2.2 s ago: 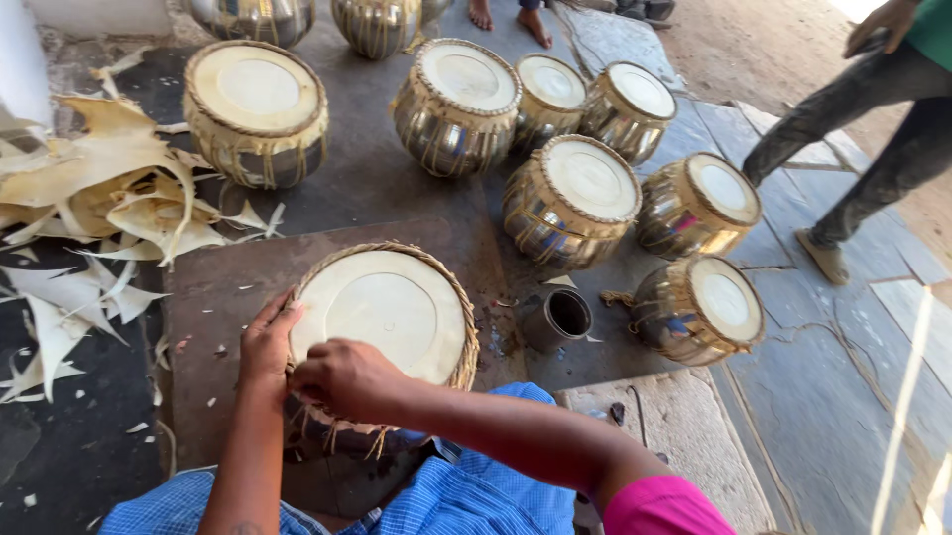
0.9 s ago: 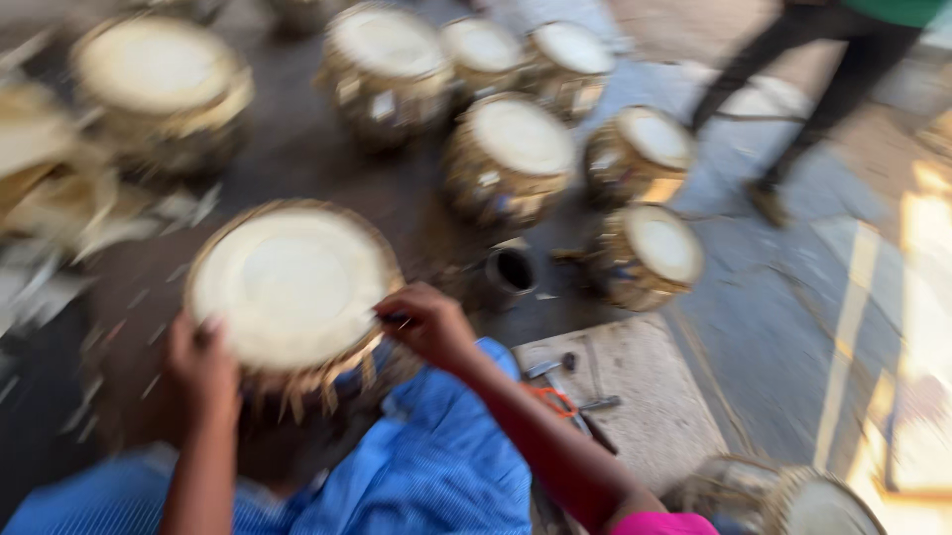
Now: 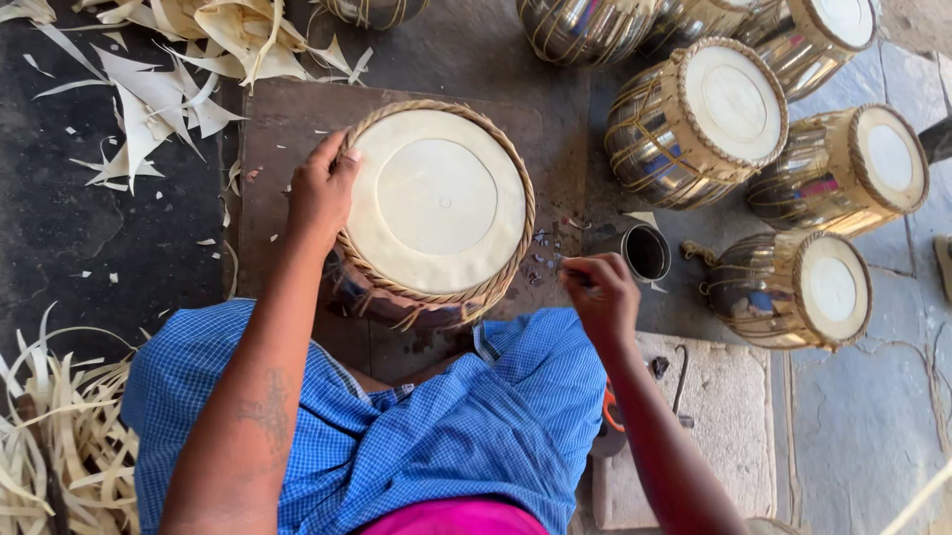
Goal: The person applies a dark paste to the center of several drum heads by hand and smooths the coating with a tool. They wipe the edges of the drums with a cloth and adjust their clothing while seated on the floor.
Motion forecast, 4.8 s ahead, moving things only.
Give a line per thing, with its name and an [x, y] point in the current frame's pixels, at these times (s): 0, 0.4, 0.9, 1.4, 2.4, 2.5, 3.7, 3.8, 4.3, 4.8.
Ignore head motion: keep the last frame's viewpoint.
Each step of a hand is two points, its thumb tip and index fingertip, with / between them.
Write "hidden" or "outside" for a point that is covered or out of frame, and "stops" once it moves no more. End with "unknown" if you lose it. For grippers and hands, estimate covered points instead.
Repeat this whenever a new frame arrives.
small dark wet cloth: [577, 275] [420, 307] [653, 246] [611, 207] [514, 117] [484, 104] [424, 80] [410, 97] [556, 172] [545, 251]
left hand: [355, 151]/[346, 132] [362, 144]/[351, 122] [395, 127]/[392, 108] [395, 227]/[326, 184] [368, 181]/[334, 145] [371, 180]/[335, 144] [375, 182]/[337, 147] [372, 184]/[337, 150] [353, 178]/[333, 149] [345, 184]/[328, 155]
right hand: [564, 275]/[562, 265] [432, 333]/[416, 313] [643, 246]/[647, 232] [622, 248]/[628, 236] [508, 121]/[506, 101] [481, 109]/[477, 89] [428, 86]/[420, 64] [411, 104]/[403, 83] [539, 173]/[543, 155] [533, 250]/[538, 233]

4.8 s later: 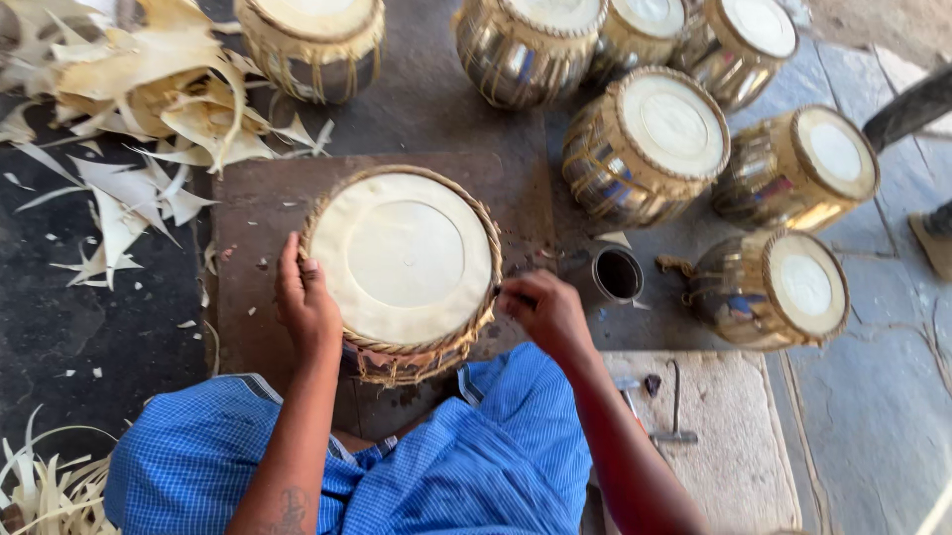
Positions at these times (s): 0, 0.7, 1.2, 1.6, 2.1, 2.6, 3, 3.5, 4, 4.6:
small dark wet cloth: [513, 299] [484, 229] [569, 253] [615, 265] [624, 262] [508, 299] [318, 332] [381, 359] [471, 339] hidden
left hand: [311, 263]/[293, 237] [321, 220]/[318, 198] [306, 251]/[302, 228] [317, 247]/[300, 234] [318, 242]/[301, 229] [327, 218]/[300, 196] [327, 208]/[326, 193] [327, 213]/[325, 199] [324, 224]/[321, 207] [318, 227]/[317, 210]
right hand: [501, 300]/[504, 282] [482, 231]/[481, 218] [547, 322]/[540, 292] [613, 263]/[612, 250] [618, 265]/[618, 248] [511, 314]/[494, 286] [323, 349]/[298, 334] [380, 377]/[370, 357] [477, 355]/[468, 346] [496, 320]/[490, 315]

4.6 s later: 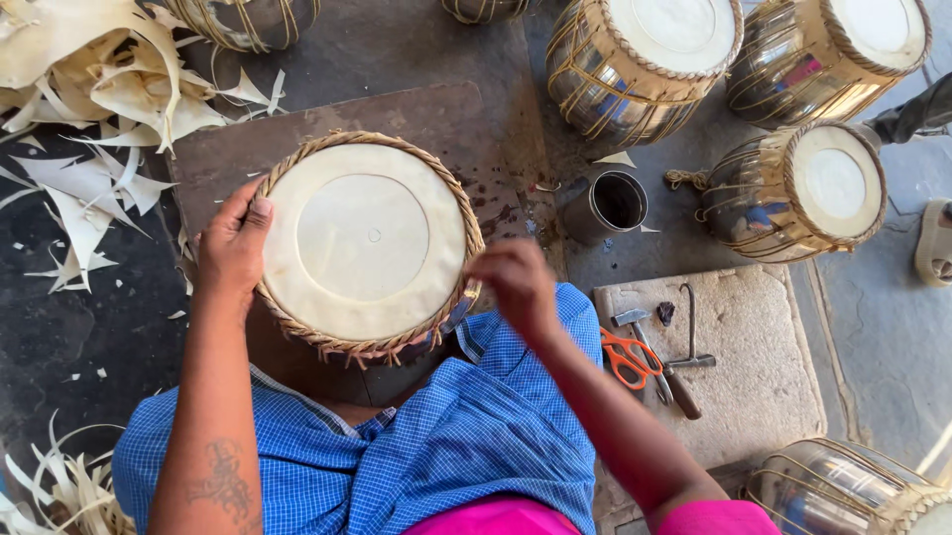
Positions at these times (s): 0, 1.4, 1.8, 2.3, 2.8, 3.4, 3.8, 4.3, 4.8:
tabla drum with cream head and braided rim: [367, 244] [375, 247] [374, 249] [370, 246] [373, 244] [364, 246] [351, 247] stops
small dark wet cloth: hidden [442, 145] [503, 272] [578, 230] [644, 193] [243, 286] [281, 327] [274, 331] [297, 345]
left hand: [269, 199]/[267, 179] [283, 186]/[280, 169] [269, 201]/[269, 182] [277, 283]/[245, 273] [258, 200]/[266, 178] [201, 218]/[255, 186] [209, 220]/[261, 188] [181, 224]/[261, 188] [258, 250]/[241, 201]
right hand: [482, 274]/[474, 270] [452, 165]/[439, 142] [516, 268]/[503, 254] [592, 195]/[590, 184] [654, 189]/[647, 182] [245, 296]/[231, 274] [288, 340]/[277, 326] [292, 354]/[270, 336] [328, 374]/[291, 350]

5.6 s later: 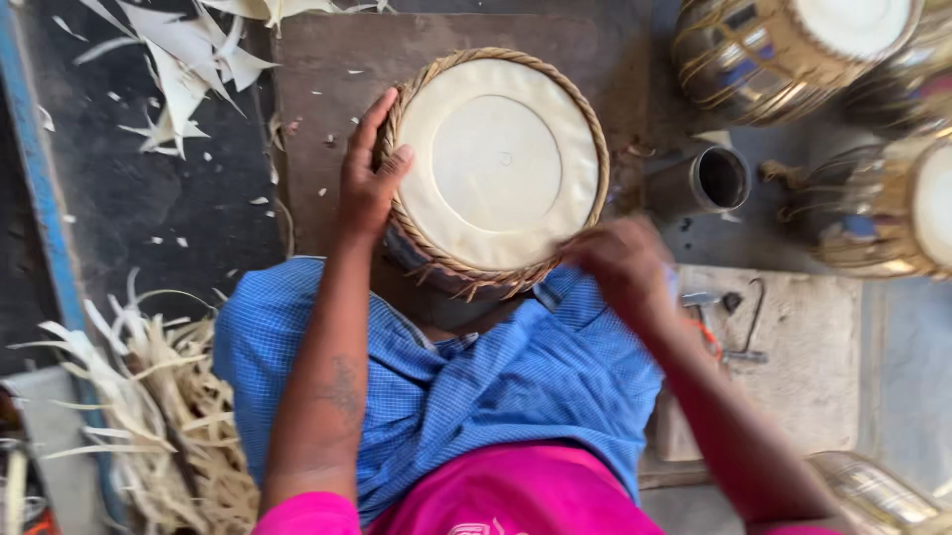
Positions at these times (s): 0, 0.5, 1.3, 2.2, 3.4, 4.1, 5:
tabla drum with cream head and braided rim: [494, 171] [488, 171] [485, 172] [487, 179] [489, 174] [467, 177] [492, 173]
small dark wet cloth: hidden hidden [607, 184] [465, 55] [634, 137] hidden [765, 134]
left hand: [407, 151]/[386, 96] [402, 155]/[384, 99] [403, 160]/[386, 100] [410, 155]/[391, 100] [401, 155]/[386, 101] [383, 164]/[372, 111] [398, 151]/[385, 99]
right hand: [575, 244]/[559, 244] [578, 257]/[555, 248] [616, 173]/[603, 161] [457, 65]/[449, 43] [622, 139]/[625, 111] [747, 172]/[746, 162] [774, 126]/[770, 111]

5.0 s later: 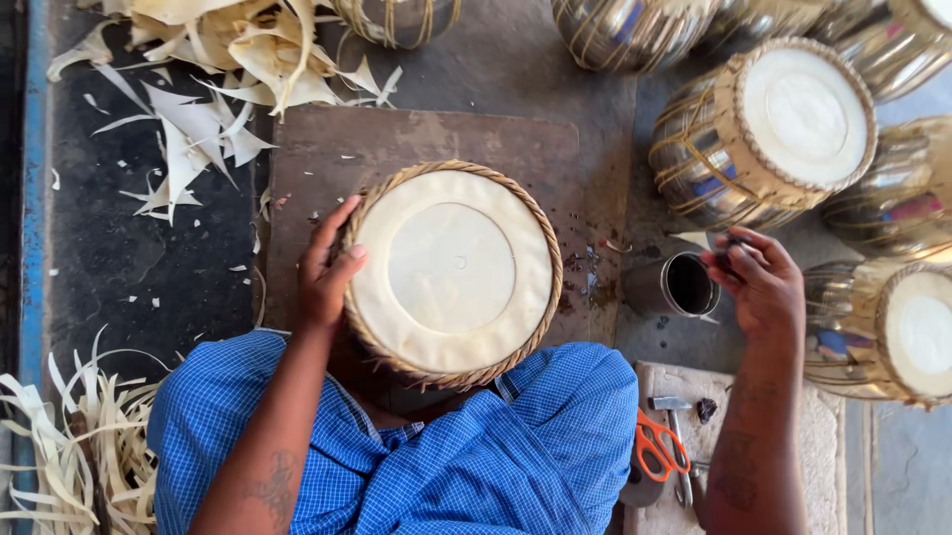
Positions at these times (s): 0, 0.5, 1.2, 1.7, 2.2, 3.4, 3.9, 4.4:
tabla drum with cream head and braided rim: [451, 276] [459, 258] [459, 254] [463, 274] [462, 269] [456, 272] stops
small dark wet cloth: [730, 254] [488, 134] hidden hidden hidden [595, 294] [543, 202] hidden
left hand: [359, 251]/[353, 203] [389, 216]/[376, 170] [326, 206]/[365, 196] [323, 240]/[372, 213] [309, 244]/[364, 212] [371, 267]/[353, 219] stops
right hand: [738, 248]/[735, 233] [481, 139]/[474, 122] [344, 207]/[329, 201] [402, 362]/[373, 350] [364, 298]/[352, 284] [584, 298]/[587, 284] [529, 203]/[532, 188] [483, 173]/[485, 164]

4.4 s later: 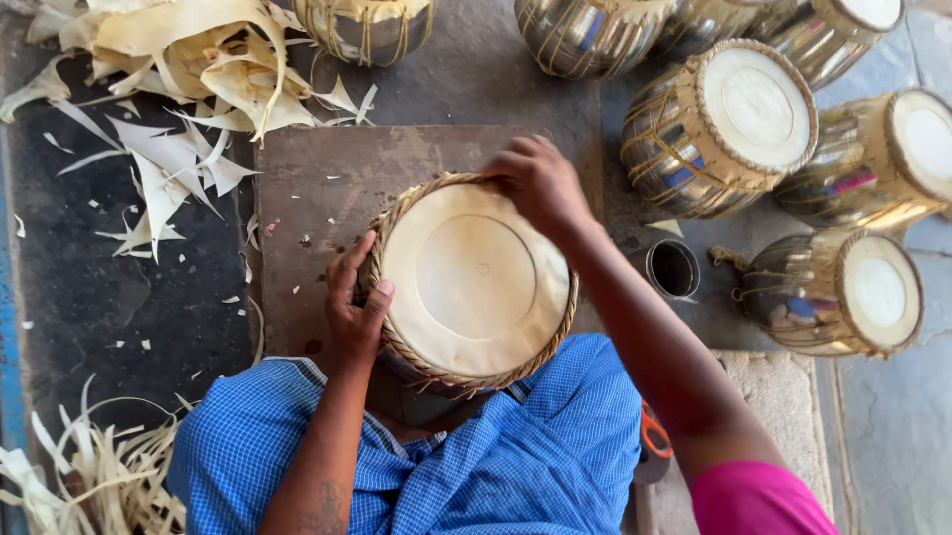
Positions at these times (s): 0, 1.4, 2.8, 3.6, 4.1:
tabla drum with cream head and braided rim: [470, 284] [468, 281] [459, 269] [454, 268] [455, 281]
left hand: [389, 285]/[368, 238] [380, 284]/[364, 240] [370, 266]/[350, 230] [294, 272]/[347, 232] [315, 275]/[349, 241]
right hand: [483, 182]/[484, 174] [589, 266]/[591, 263] [462, 402]/[454, 387] [363, 336]/[356, 325] [552, 181]/[560, 174]

